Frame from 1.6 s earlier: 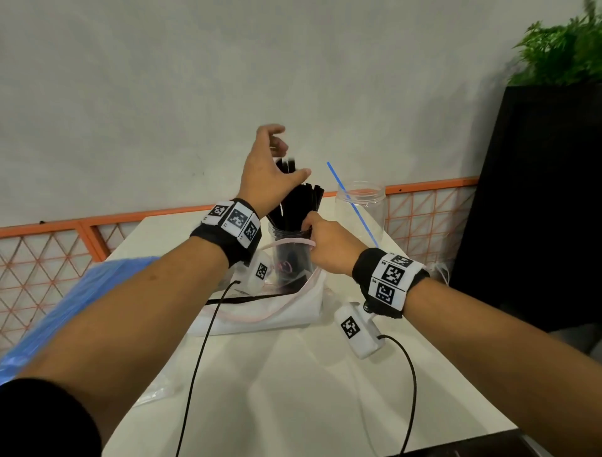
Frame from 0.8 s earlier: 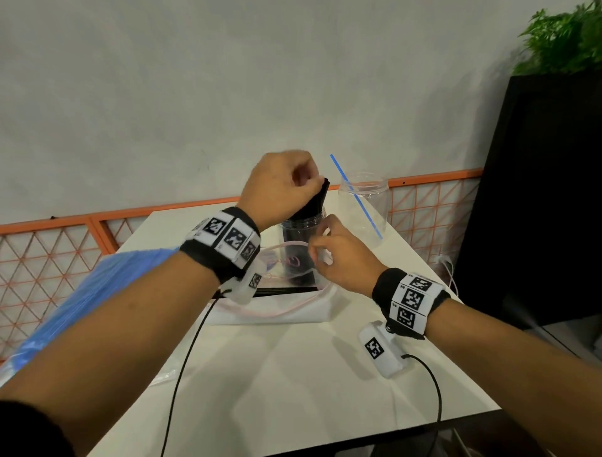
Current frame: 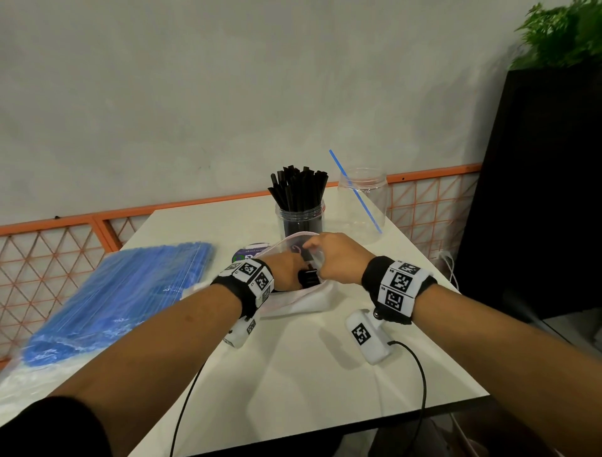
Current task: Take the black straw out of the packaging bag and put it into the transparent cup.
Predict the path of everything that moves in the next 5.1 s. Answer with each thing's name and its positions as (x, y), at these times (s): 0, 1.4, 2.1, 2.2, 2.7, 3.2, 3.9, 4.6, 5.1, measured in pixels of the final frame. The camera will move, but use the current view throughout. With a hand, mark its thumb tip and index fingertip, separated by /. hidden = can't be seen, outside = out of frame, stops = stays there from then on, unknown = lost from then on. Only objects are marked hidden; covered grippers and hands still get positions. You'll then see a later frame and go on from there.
clear zip packaging bag: (287, 287) (260, 281) (271, 285) (272, 283) (277, 282) (277, 279) (278, 281) (269, 283) (270, 287)
bunch of black straws: (307, 277) (295, 274) (267, 138) (268, 132) (287, 168) (303, 169) hidden hidden hidden
left hand: (311, 279)/(296, 284) (321, 250)/(314, 263) (284, 113)/(278, 140) (285, 104)/(279, 129) (305, 162)/(294, 162) (304, 152)/(304, 99) (305, 177)/(308, 181) (294, 299)/(301, 294) (298, 287)/(298, 277)
right hand: (323, 269)/(303, 245) (314, 247)/(303, 216) (318, 244)/(304, 207) (319, 243)/(304, 207) (318, 243)/(303, 204) (319, 241)/(303, 203) (321, 253)/(313, 242) (324, 276)/(308, 253) (327, 277)/(312, 265)

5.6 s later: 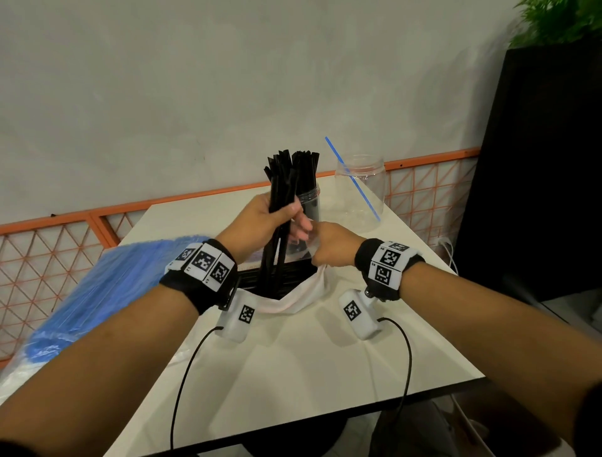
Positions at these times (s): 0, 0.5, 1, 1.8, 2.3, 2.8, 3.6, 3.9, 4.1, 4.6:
clear zip packaging bag: (280, 287) (278, 287) (251, 266) (274, 273) (273, 271) (279, 273) (278, 271) (275, 282) (267, 272) (264, 270)
bunch of black straws: (277, 231) (298, 241) (298, 260) (272, 138) (282, 122) (290, 152) hidden hidden hidden hidden
left hand: (297, 204)/(302, 214) (314, 209)/(318, 210) (318, 255)/(326, 255) (293, 145)/(302, 145) (299, 124)/(301, 127) (306, 147)/(299, 140) (302, 182)/(306, 182) (292, 274)/(299, 262) (292, 282)/(304, 274) (298, 278)/(297, 278)
right hand: (316, 260)/(300, 241) (310, 257)/(310, 256) (309, 239)/(307, 217) (315, 232)/(301, 183) (314, 231)/(301, 190) (314, 232)/(301, 189) (315, 236)/(310, 216) (316, 256)/(308, 253) (320, 258)/(306, 248) (321, 254)/(307, 244)

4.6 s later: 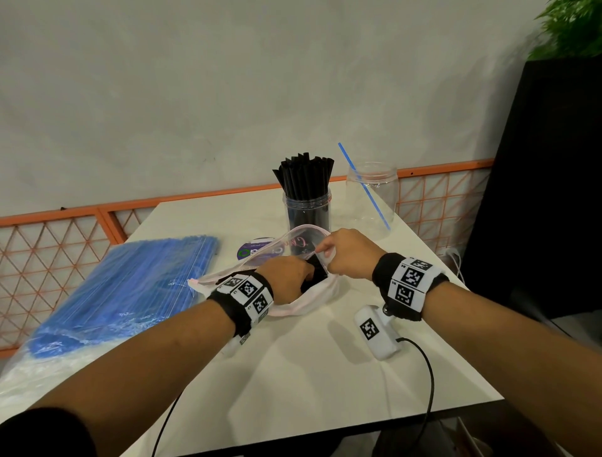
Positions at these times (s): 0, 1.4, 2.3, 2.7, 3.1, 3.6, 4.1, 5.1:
clear zip packaging bag: (271, 275) (258, 267) (276, 278) (280, 277) (281, 276) (282, 274) (292, 281) (280, 275)
bunch of black straws: (312, 273) (311, 266) (286, 122) (295, 139) (304, 148) (306, 190) hidden hidden
left hand: (305, 285)/(304, 285) (338, 251)/(340, 253) (307, 103)/(312, 114) (315, 139)/(309, 149) (322, 132)/(307, 129) (326, 135)/(319, 151) (315, 235)/(321, 237) (310, 268)/(320, 260)
right hand: (331, 262)/(316, 251) (309, 234)/(311, 220) (317, 237)/(311, 194) (315, 238)/(310, 193) (322, 242)/(310, 194) (322, 242)/(310, 194) (339, 258)/(330, 245) (332, 255)/(320, 254)

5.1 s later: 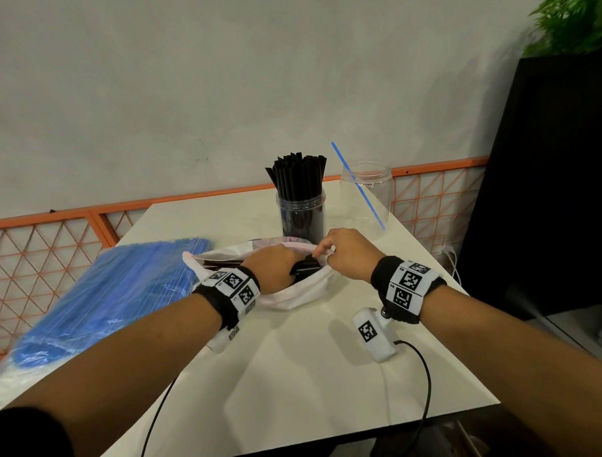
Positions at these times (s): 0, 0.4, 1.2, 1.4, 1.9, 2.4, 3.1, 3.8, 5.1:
clear zip packaging bag: (273, 278) (270, 280) (241, 268) (240, 266) (276, 268) (272, 271) (273, 268) (274, 268) (265, 269)
bunch of black straws: (299, 269) (259, 230) (297, 270) (295, 269) (275, 166) (290, 121) (292, 155) (298, 197) hidden
left hand: (304, 270)/(313, 262) (283, 229)/(276, 233) (324, 258)/(322, 261) (321, 259)/(321, 264) (293, 150)/(294, 166) (310, 106)/(306, 120) (309, 139)/(294, 124) (321, 159)/(315, 148) (286, 286)/(288, 279)
right hand: (326, 257)/(313, 257) (327, 260)/(310, 256) (308, 255)/(304, 227) (315, 249)/(307, 189) (312, 243)/(304, 197) (316, 242)/(305, 197) (317, 241)/(300, 196) (317, 243)/(301, 194) (323, 264)/(304, 219)

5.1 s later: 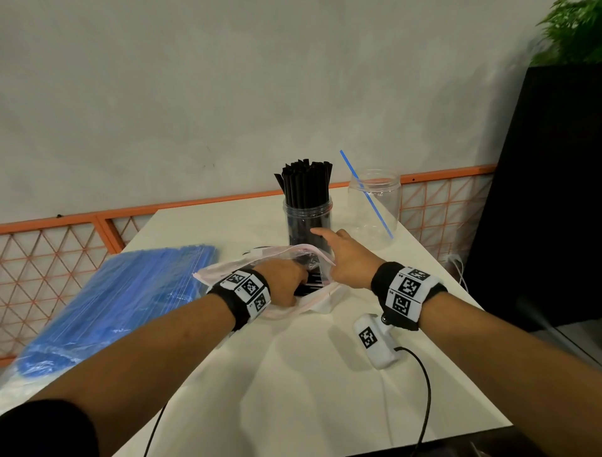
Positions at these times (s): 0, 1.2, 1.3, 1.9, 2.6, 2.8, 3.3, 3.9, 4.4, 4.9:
clear zip packaging bag: (273, 278) (285, 291) (285, 289) (280, 277) (284, 272) (279, 270) (279, 271) (295, 279) (277, 271) (276, 266)
bunch of black straws: (305, 285) (288, 244) (284, 238) (292, 118) (302, 151) (302, 159) (300, 199) hidden hidden hidden
bunch of black straws: hidden (285, 267) (285, 267) (285, 267) (285, 267) (285, 267) (285, 267) (285, 267) (311, 277) (307, 263)
left hand: (293, 296)/(296, 289) (310, 226)/(306, 245) (304, 213)/(303, 235) (310, 93)/(308, 121) (324, 140)/(314, 119) (307, 125)/(318, 87) (321, 157)/(324, 153) (332, 204)/(334, 213) (311, 290)/(312, 274) (316, 267)/(308, 270)
right hand: (332, 274)/(312, 227) (328, 257)/(312, 202) (325, 254)/(311, 202) (324, 247)/(308, 204) (326, 237)/(308, 206) (326, 235)/(307, 205) (324, 240)/(308, 204) (325, 249)/(319, 221) (325, 257)/(314, 238) (340, 251)/(318, 237)

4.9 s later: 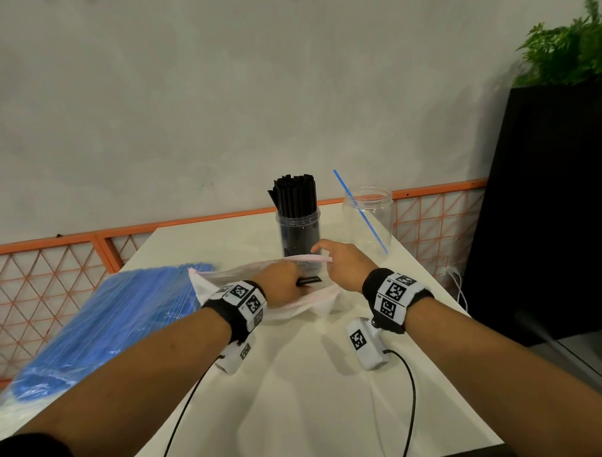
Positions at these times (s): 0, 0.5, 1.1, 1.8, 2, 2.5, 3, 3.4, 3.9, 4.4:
clear zip packaging bag: (271, 285) (280, 298) stops
bunch of black straws: (301, 281) (274, 262) (275, 266) (249, 142) (267, 136) (292, 149) (287, 151) (288, 164) (291, 176) (292, 205)
left hand: (312, 284)/(304, 287) (294, 216)/(287, 234) (295, 236)/(298, 256) (258, 115)/(264, 141) (282, 107)/(281, 131) (315, 129)/(309, 165) (307, 137)/(295, 169) (309, 165)/(305, 171) (307, 123)/(304, 111) (313, 166)/(305, 154)
right hand: (335, 268)/(313, 254) (314, 268)/(308, 222) (305, 246)/(301, 214) (293, 224)/(298, 209) (293, 222)/(297, 209) (295, 216)/(301, 216) (289, 212)/(301, 217) (289, 214)/(302, 218) (289, 212)/(298, 215) (290, 212)/(299, 214)

